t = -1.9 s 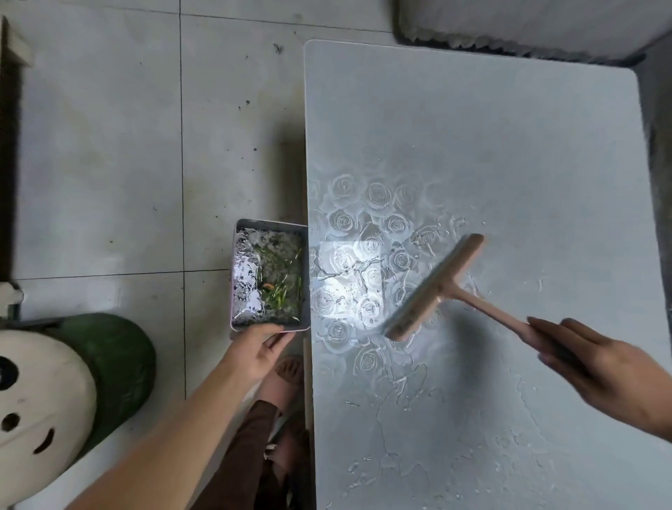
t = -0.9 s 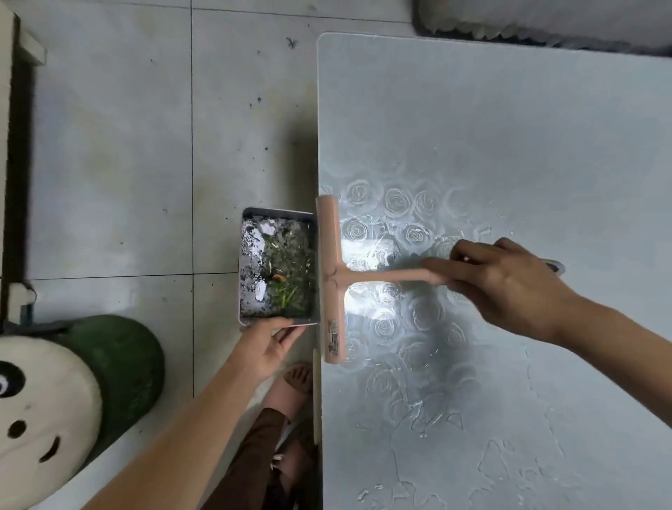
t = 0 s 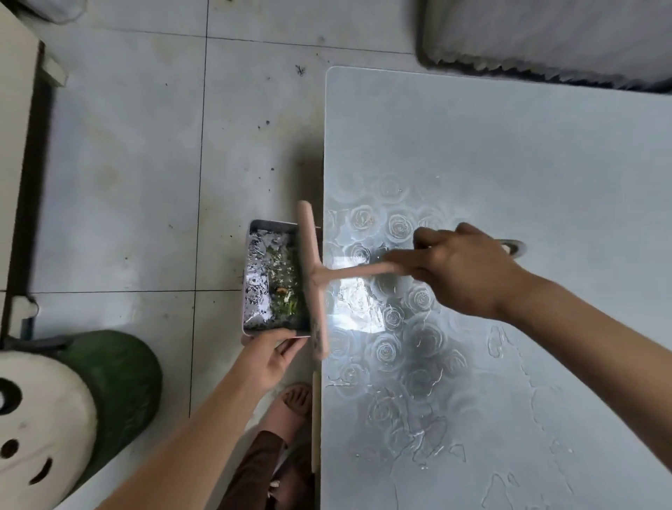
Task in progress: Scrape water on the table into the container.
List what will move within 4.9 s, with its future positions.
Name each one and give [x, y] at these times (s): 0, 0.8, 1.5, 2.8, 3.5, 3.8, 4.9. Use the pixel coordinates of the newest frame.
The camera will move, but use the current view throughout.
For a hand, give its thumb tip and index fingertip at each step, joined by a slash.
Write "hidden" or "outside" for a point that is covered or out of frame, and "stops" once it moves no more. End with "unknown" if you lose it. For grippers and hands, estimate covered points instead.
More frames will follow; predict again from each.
pink squeegee: [326, 276] [417, 142] [474, 237] [393, 266] [414, 104] [422, 187] [444, 299]
rectangular container with scraps: [279, 279] [261, 271] [252, 319] [247, 306] [256, 285] [260, 268] [263, 274]
left hand: [297, 336]/[293, 318] [270, 327]/[266, 306] [247, 394]/[251, 392] [246, 384]/[250, 365] [262, 356]/[260, 324] [264, 339]/[256, 305] [271, 344]/[264, 316]
right hand: [407, 260]/[372, 245] [448, 194]/[446, 194] [509, 305]/[499, 288] [437, 302]/[388, 247] [436, 132]/[450, 140] [471, 229]/[463, 224] [506, 371]/[501, 363]

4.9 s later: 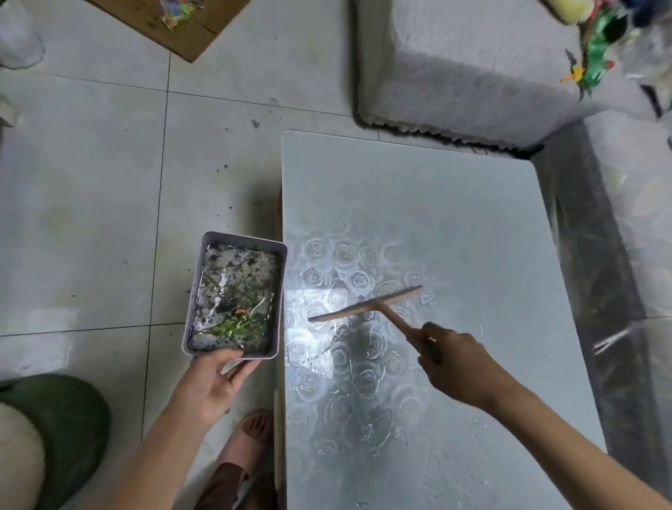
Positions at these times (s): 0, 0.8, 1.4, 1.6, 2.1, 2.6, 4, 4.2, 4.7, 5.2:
pink squeegee: [379, 305] [411, 343] [439, 369] [486, 328] [466, 353] [500, 380] [418, 376] [397, 364] [369, 349] [353, 337]
rectangular container with scraps: [235, 295] [260, 326] [254, 336] [264, 337] [278, 332] [261, 350] hidden [248, 352] stops
left hand: [243, 355]/[236, 331] [264, 389]/[264, 367] [260, 403]/[254, 375] [270, 404]/[265, 373] [281, 395]/[281, 369] [264, 413]/[269, 400] unknown
right hand: [423, 352]/[420, 347] [436, 386]/[432, 374] [439, 415]/[436, 399] [499, 364]/[493, 362] [451, 395]/[447, 397] [495, 409]/[494, 413] [497, 411]/[491, 399] [470, 385]/[465, 379] [442, 358]/[435, 348] [424, 339]/[419, 334]

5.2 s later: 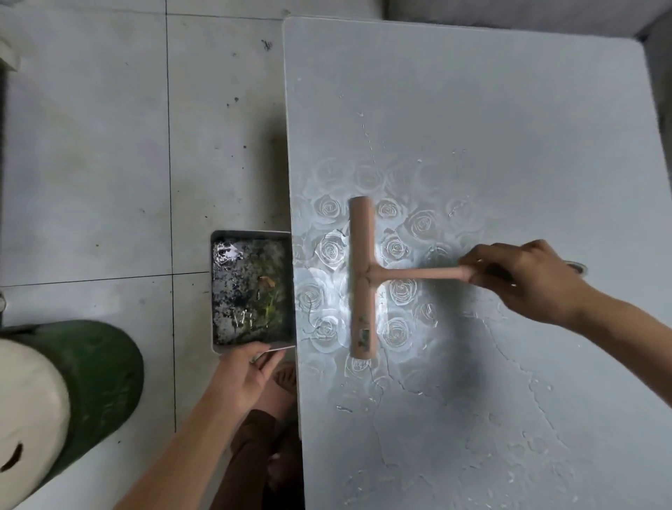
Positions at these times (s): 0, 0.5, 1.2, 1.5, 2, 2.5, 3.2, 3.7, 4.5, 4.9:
pink squeegee: [377, 274] [364, 276] [312, 285] [352, 282] [346, 276] [308, 292] [308, 278] [287, 245] [390, 290] [394, 198]
rectangular container with scraps: [253, 291] [253, 292] [252, 290] [253, 291] [254, 290] [256, 291] [256, 290] [256, 290] [207, 268] [177, 234]
left hand: [271, 348]/[263, 321] [273, 349]/[262, 321] [272, 349]/[261, 322] [271, 348]/[262, 322] [271, 348]/[259, 321] [273, 347]/[262, 324] [273, 349]/[265, 325] [272, 348]/[267, 327] [213, 337]/[213, 318] [171, 312]/[157, 302]
right hand: [472, 275]/[464, 270] [455, 262]/[446, 252] [397, 268]/[390, 262] [438, 269]/[433, 263] [436, 268]/[430, 263] [394, 283]/[387, 277] [401, 278]/[404, 266] [378, 245]/[377, 240] [437, 361]/[436, 356] [433, 292]/[436, 246]

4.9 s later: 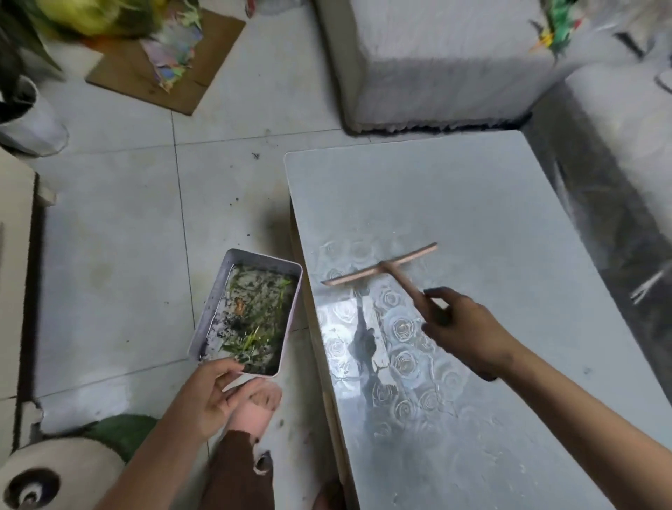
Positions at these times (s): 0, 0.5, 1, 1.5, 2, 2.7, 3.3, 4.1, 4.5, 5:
pink squeegee: [387, 267] [330, 182] [327, 179] [350, 223] [398, 238] [488, 304] [509, 325] [562, 310] [600, 266] [521, 346]
rectangular container with scraps: [247, 312] [242, 258] [232, 238] [235, 237] [268, 248] [335, 301] [370, 320] [403, 306] [404, 302] [412, 297]
left hand: [248, 369]/[240, 362] [216, 303]/[216, 286] [205, 279]/[209, 266] [209, 278]/[213, 267] [251, 295]/[251, 285] [330, 362]/[332, 350] [370, 383]/[373, 367] [400, 368]/[395, 343] [400, 354]/[392, 336] [402, 352]/[398, 332]
right hand: [424, 320]/[419, 292] [348, 208]/[347, 203] [352, 196]/[357, 208] [380, 234]/[387, 244] [437, 262]/[431, 263] [531, 348]/[522, 327] [511, 375]/[501, 366] [551, 343]/[547, 349] [604, 281]/[595, 273] [521, 373]/[512, 371]

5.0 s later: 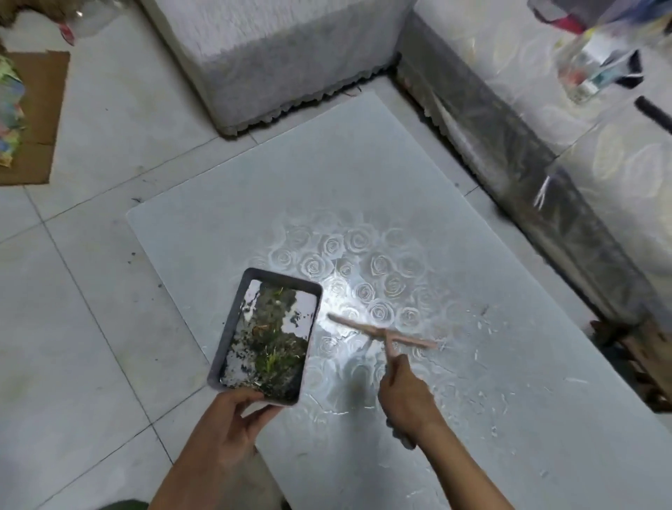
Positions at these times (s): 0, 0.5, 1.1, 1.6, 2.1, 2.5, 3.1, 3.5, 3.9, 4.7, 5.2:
pink squeegee: [387, 336] [473, 292] [463, 348] [446, 380] [418, 389] [416, 405] [370, 400] [372, 374] [354, 374] [304, 381] [279, 397]
rectangular container with scraps: [267, 335] [271, 335] [275, 318] [276, 331] [257, 360] [233, 404] [189, 448] [183, 441] [211, 425] stops
left hand: [264, 400]/[262, 377] [256, 397]/[255, 390] [245, 377]/[246, 368] [242, 392]/[256, 381] [237, 430]/[250, 409] [241, 467]/[252, 452] [216, 497]/[219, 477] [216, 481]/[213, 458] [245, 463]/[237, 446] stops
right hand: [387, 367]/[387, 363] [479, 321]/[476, 322] [464, 360]/[458, 364] [428, 411]/[429, 407] [421, 429]/[419, 428] [480, 470]/[489, 467] [442, 408]/[443, 406] [434, 379]/[444, 375] [410, 367]/[419, 364] [355, 361]/[364, 361] [329, 373]/[342, 368]

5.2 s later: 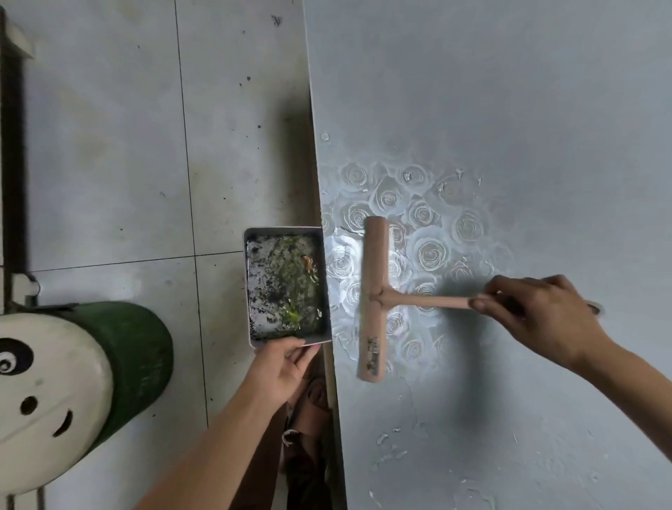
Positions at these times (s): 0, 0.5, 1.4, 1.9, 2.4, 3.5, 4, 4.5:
pink squeegee: [387, 298] [369, 301] [385, 283] [389, 180] [404, 263] [467, 220] [509, 317] [630, 288]
rectangular container with scraps: [287, 287] [288, 287] [289, 287] [280, 286] [240, 292] [239, 266] [283, 283] [355, 291]
left hand: [307, 346]/[298, 321] [306, 346]/[303, 327] [306, 348]/[303, 332] [289, 348]/[288, 326] [246, 363]/[242, 336] [239, 347]/[237, 317] [275, 368]/[277, 339] [340, 385]/[345, 362]
right hand: [478, 304]/[494, 308] [452, 306]/[476, 315] [470, 283]/[500, 289] [463, 216]/[474, 219] [470, 338]/[455, 312] [538, 289]/[518, 268] [541, 399]/[526, 338] [641, 344]/[633, 332]

